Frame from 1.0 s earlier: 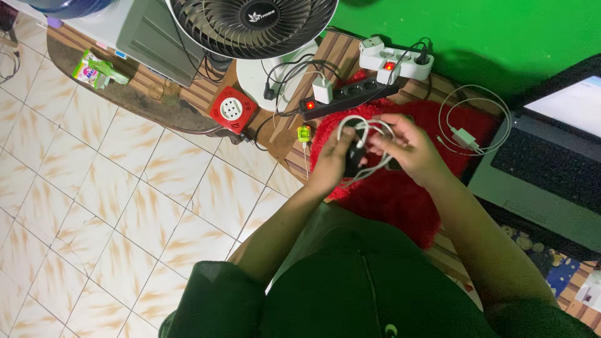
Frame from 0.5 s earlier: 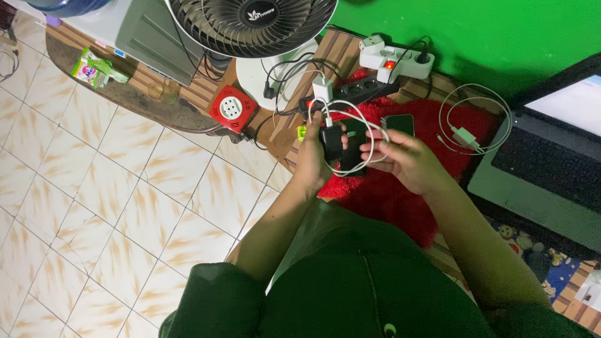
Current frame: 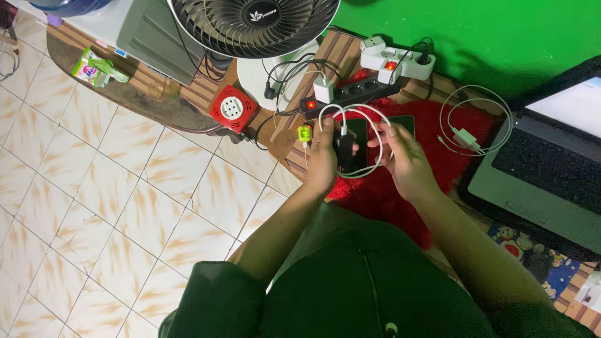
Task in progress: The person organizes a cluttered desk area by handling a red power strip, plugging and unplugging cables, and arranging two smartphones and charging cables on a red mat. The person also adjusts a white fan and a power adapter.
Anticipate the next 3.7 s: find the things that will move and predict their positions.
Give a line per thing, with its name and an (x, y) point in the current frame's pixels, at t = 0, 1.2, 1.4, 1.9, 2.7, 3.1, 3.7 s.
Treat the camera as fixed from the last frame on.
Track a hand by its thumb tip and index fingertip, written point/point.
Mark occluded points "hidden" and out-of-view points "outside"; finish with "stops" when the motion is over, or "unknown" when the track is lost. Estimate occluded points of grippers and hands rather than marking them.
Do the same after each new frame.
black charger with coiled white cable: (347, 146) (357, 142) (358, 144) (371, 144) (371, 145) (416, 154) (442, 122)
left hand: (326, 119)/(341, 128) (335, 131)/(348, 135) (336, 131)/(350, 134) (352, 149)/(357, 141) (355, 140)/(369, 129) (406, 148)/(402, 139) (383, 155)/(389, 157)
right hand: (392, 131)/(377, 128) (351, 155)/(353, 133) (352, 155)/(355, 133) (363, 152)/(370, 128) (359, 164)/(371, 130) (408, 169)/(420, 132) (445, 140)/(447, 114)

